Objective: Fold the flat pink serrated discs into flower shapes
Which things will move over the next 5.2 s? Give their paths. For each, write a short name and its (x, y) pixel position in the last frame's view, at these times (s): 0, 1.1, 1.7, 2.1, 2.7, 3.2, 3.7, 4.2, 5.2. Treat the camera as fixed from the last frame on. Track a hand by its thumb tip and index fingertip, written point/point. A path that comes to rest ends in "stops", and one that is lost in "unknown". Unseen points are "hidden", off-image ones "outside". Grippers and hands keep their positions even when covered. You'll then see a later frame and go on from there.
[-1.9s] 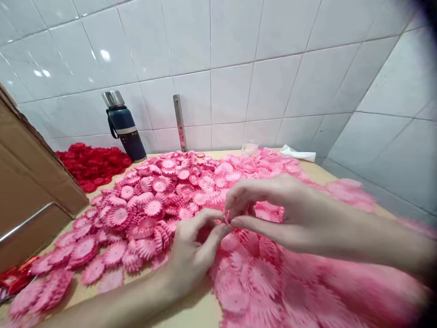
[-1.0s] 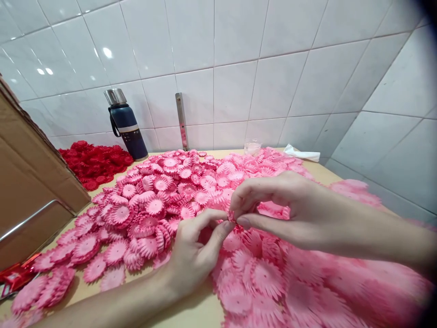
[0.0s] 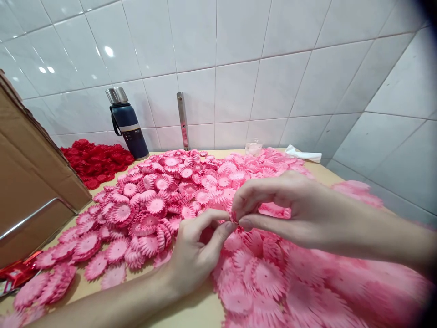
small stack of pink serrated discs: (234, 219) (228, 219) (229, 214) (220, 212) (226, 214) (227, 214) (227, 213) (227, 215) hidden
left hand: (231, 225)/(239, 222) (238, 232)/(235, 228) (225, 219)/(227, 224) (229, 222)/(221, 213) (227, 218)/(228, 219) (229, 221)/(229, 220) (224, 218)/(229, 220) (223, 216)/(225, 225) (212, 220)/(214, 211)
right hand: (242, 222)/(234, 221) (241, 224)/(238, 227) (259, 205)/(244, 214) (256, 179)/(248, 183) (242, 216)/(232, 220) (245, 218)/(239, 225) (247, 212)/(244, 219) (266, 166)/(259, 173) (222, 239)/(228, 248)

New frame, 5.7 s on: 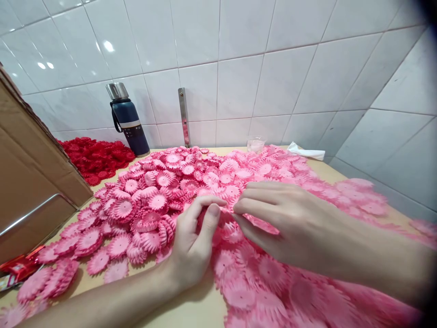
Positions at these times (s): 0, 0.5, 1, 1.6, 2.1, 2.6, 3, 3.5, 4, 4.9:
stack of pink serrated discs: (224, 210) (223, 209) (221, 211) (217, 215) (211, 214) (210, 218) (212, 218) (216, 218) (219, 218) (212, 219)
left hand: (216, 208)/(227, 208) (225, 214)/(228, 211) (224, 214)/(231, 214) (226, 213)/(233, 212) (223, 209)/(227, 217) (226, 212)/(229, 219) (230, 213)/(232, 217) (231, 214)/(234, 221) (234, 216)/(236, 223) (223, 214)/(228, 222)
right hand: (243, 214)/(255, 235) (238, 209)/(238, 221) (240, 214)/(226, 220) (247, 213)/(235, 221) (260, 180)/(258, 189) (245, 191)/(245, 198) (243, 191)/(249, 198) (236, 216)/(231, 226) (240, 215)/(234, 226) (248, 182)/(251, 190)

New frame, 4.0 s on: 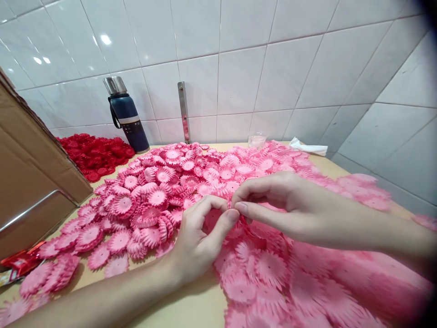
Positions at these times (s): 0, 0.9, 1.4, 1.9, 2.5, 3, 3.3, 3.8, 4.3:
stack of pink serrated discs: (218, 214) (212, 214) (215, 215) (216, 213) (212, 213) (207, 213) (206, 212) (214, 214) (217, 215)
left hand: (234, 211)/(236, 218) (223, 210)/(228, 218) (230, 210)/(234, 208) (229, 209)/(231, 215) (227, 209)/(232, 211) (222, 206)/(224, 213) (222, 204)/(225, 208) (227, 210)/(233, 212) (229, 211)/(234, 212)
right hand: (240, 210)/(234, 222) (248, 177)/(252, 185) (242, 201)/(242, 209) (239, 211)/(229, 218) (238, 215)/(235, 220) (262, 161)/(260, 165) (237, 206)/(241, 210) (241, 211)/(240, 226) (239, 214)/(244, 225)

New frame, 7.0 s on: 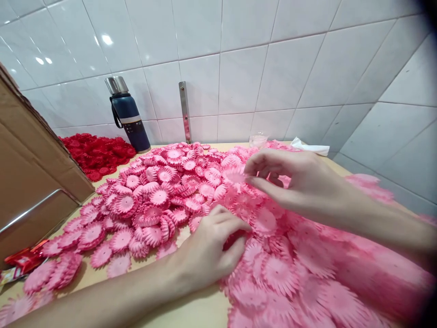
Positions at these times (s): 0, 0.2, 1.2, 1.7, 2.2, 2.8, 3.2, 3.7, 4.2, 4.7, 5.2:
pink serrated disc bunch: hidden (222, 231) (228, 199) (233, 206) (238, 209) (232, 206) (234, 206) (234, 207) stops
left hand: (243, 237)/(258, 238) (240, 229)/(243, 204) (231, 215)/(227, 183) (231, 220)/(237, 194) (243, 230)/(237, 195) (235, 220)/(236, 197) (237, 223)/(237, 198) stops
right hand: (251, 181)/(248, 182) (243, 181)/(245, 178) (240, 213)/(237, 223) (236, 205)/(234, 216) (236, 206)/(238, 218) (238, 204)/(236, 213) (235, 207)/(233, 215) (236, 208)/(233, 216) (237, 211)/(233, 215) stops

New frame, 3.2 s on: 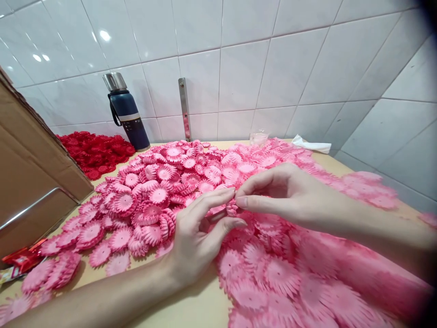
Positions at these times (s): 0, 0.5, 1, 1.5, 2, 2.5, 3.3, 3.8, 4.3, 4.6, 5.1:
pink serrated disc bunch: (234, 204) (234, 205) (233, 205) (231, 206) (231, 206) (231, 206) (233, 205) (235, 208) (242, 204) (262, 163) (278, 154)
left hand: (237, 221)/(238, 195) (239, 222)/(238, 195) (239, 222)/(239, 195) (240, 223)/(239, 195) (239, 223)/(240, 195) (239, 224)/(240, 195) (235, 220)/(239, 196) (240, 226)/(241, 199) (231, 224)/(239, 212) (242, 231)/(239, 214) (262, 238)/(274, 196)
right hand: (235, 205)/(233, 213) (236, 206)/(233, 214) (237, 210)/(233, 213) (236, 208)/(233, 215) (236, 211)/(233, 216) (238, 211)/(234, 217) (240, 205)/(242, 216) (239, 208)/(240, 218) (253, 196)/(258, 206) (275, 164)/(284, 174) (299, 162)/(337, 167)

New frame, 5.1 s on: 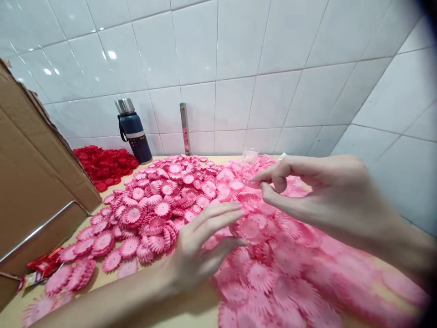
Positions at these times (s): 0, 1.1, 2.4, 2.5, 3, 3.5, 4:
pink serrated disc bunch: (254, 185) (269, 183) (257, 191) (255, 194) (247, 211) (231, 230) (240, 188)
left hand: (244, 245)/(248, 217) (193, 269)/(196, 270) (196, 241)/(200, 239) (193, 240)/(196, 240) (227, 233)/(231, 206) (232, 226)/(230, 230) (216, 221)/(213, 232)
right hand: (268, 192)/(287, 199) (292, 193)/(289, 196) (282, 186)/(278, 199) unknown

